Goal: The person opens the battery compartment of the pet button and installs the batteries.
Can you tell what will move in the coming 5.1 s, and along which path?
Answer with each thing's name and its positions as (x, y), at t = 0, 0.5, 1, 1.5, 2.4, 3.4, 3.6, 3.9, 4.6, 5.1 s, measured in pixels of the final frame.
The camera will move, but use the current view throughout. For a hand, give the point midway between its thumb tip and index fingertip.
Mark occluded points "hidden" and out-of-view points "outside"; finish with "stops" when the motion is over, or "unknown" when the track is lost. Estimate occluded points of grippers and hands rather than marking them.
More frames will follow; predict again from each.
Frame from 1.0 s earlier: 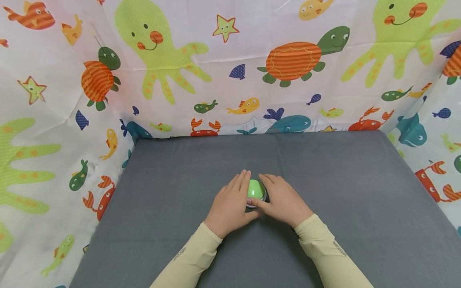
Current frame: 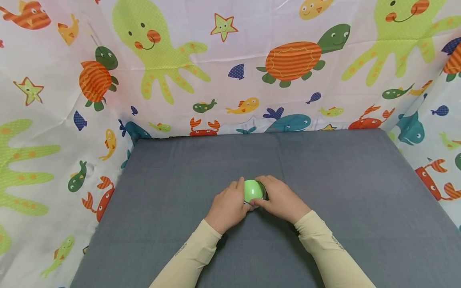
left hand: (250, 191) (250, 189) (250, 185) (251, 193) (255, 205) (256, 195) stops
right hand: (253, 192) (255, 191) (257, 187) (262, 189) (258, 199) (253, 201) (254, 201) (254, 201) (256, 204) (258, 203)

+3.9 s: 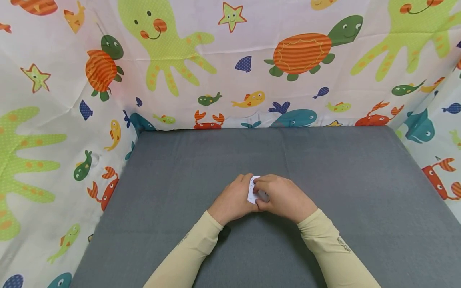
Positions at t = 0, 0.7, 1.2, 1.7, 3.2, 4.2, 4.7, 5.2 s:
white battery cover: hidden (254, 195) (253, 194) (288, 191) (312, 193) stops
right hand: (258, 196) (260, 198) (262, 198) (295, 195) (263, 191) (265, 187) (266, 189) (265, 190)

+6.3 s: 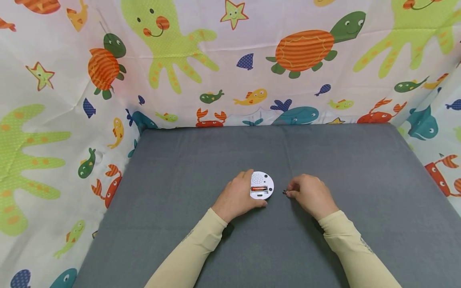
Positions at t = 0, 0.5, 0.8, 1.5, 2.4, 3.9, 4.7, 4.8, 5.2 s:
white battery cover: (314, 190) (314, 190) (314, 190) (314, 190) (314, 190) (313, 189) (302, 191) (298, 189) (268, 191)
red and black battery: (287, 193) (271, 184) (259, 190) (255, 191) hidden (259, 193) stops
right hand: (289, 193) (274, 184) (262, 189) (257, 192) (258, 185) (308, 191) (306, 195) (300, 194) (275, 195)

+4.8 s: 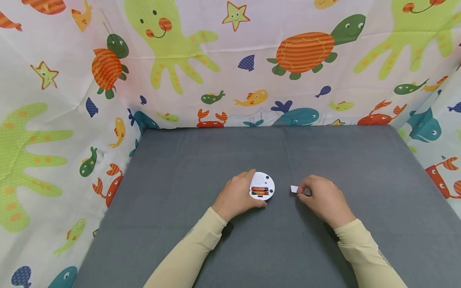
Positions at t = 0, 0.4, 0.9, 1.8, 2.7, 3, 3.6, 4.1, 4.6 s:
white battery cover: (297, 190) (269, 191) (257, 191) (258, 192) (259, 194) (261, 196) (262, 195) hidden hidden
right hand: (300, 194) (275, 195) (263, 197) (264, 187) (264, 186) (267, 190) (270, 189) (273, 183) (268, 183)

